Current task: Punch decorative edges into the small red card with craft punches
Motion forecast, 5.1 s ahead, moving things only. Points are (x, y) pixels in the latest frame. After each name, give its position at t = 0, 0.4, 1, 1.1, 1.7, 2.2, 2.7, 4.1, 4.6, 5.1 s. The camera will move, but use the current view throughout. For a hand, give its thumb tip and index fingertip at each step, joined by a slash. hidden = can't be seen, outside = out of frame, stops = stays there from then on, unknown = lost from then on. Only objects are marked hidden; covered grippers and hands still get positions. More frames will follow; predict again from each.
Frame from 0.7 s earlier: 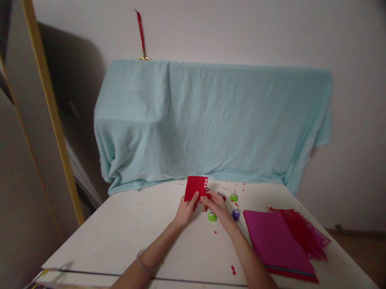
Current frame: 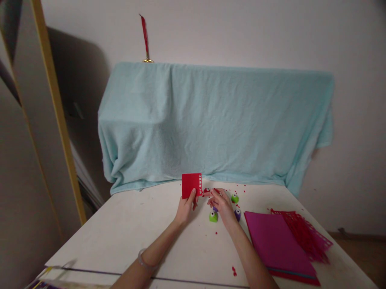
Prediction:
small red card: (192, 185) (194, 186) (195, 186) (196, 186) (199, 188) (200, 189) (201, 191) (203, 193) stops
red craft punch: (213, 193) (214, 194) (220, 200) (218, 202) (214, 202) (215, 203) (216, 204) (220, 202) stops
left hand: (195, 190)/(197, 202) (197, 191)/(200, 200) (198, 192)/(200, 199) (198, 192)/(200, 200) (200, 195)/(201, 205) (200, 195)/(201, 206) (201, 196)/(203, 206) (204, 198)/(204, 211) stops
right hand: (214, 190)/(214, 192) (214, 190)/(212, 191) (218, 192)/(213, 194) (215, 192)/(211, 194) (209, 197)/(208, 197) (211, 194)/(211, 197) (211, 194)/(210, 197) (216, 191)/(215, 191) (220, 190)/(217, 192) (220, 189)/(219, 193)

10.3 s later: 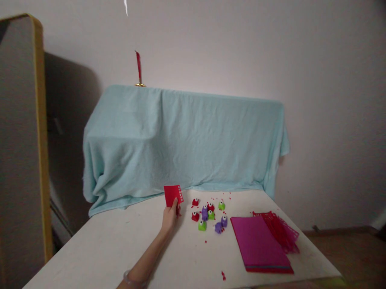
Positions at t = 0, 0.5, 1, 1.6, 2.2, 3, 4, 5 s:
small red card: (173, 195) (172, 194) (174, 191) (174, 194) (176, 194) (177, 194) (183, 199) (184, 200)
purple craft punch: (205, 210) (205, 210) (205, 210) (205, 210) (205, 210) (205, 197) (202, 200) (198, 202)
left hand: (177, 198)/(179, 209) (177, 198)/(179, 208) (179, 197)/(179, 209) (184, 200)/(185, 204) (184, 199)/(187, 204) (187, 199)/(189, 206) (192, 205)/(193, 209) (190, 204)/(191, 211)

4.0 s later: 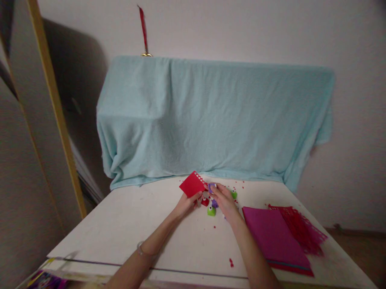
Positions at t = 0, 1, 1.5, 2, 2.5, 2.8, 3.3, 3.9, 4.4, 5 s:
small red card: (193, 184) (194, 185) (194, 186) (194, 186) (194, 187) (195, 188) (195, 188) (195, 188) stops
purple craft punch: (212, 188) (209, 189) (208, 191) (207, 191) (206, 191) (205, 192) (206, 192) stops
left hand: (202, 191)/(203, 195) (200, 190)/(201, 196) (200, 191)/(200, 198) (200, 191)/(201, 195) (202, 193)/(201, 197) (203, 194)/(202, 202) stops
right hand: (212, 187)/(210, 185) (206, 194)/(208, 186) stops

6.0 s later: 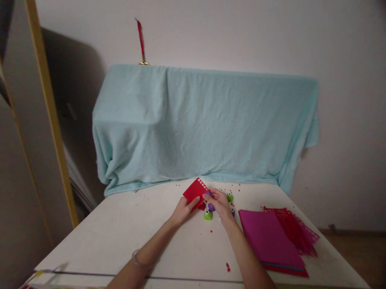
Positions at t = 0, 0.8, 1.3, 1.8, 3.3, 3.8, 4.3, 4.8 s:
purple craft punch: (208, 194) (206, 196) (206, 194) (204, 196) (206, 196) (204, 196) (206, 193) (215, 190)
right hand: (204, 195)/(207, 194) (202, 198)/(204, 193) (203, 197)/(204, 192) (202, 196)/(204, 194) (203, 196)/(206, 195) (201, 199)/(203, 193) (204, 194)/(203, 192) (220, 183)/(211, 189)

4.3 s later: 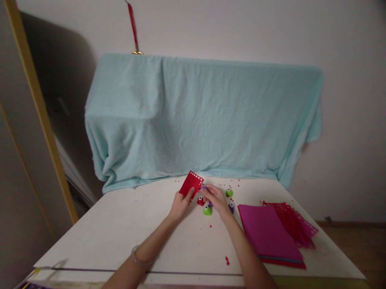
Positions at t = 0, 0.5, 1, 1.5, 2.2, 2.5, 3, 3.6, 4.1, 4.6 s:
purple craft punch: (205, 189) (214, 186) (213, 185) (205, 189) (205, 187) (206, 187) stops
right hand: (203, 190)/(202, 188) (219, 179)/(210, 185) (216, 181)/(210, 186) (202, 193)/(204, 187) (204, 191)/(204, 187) (204, 190)/(204, 187) (204, 190)/(205, 187) (211, 185)/(209, 185) stops

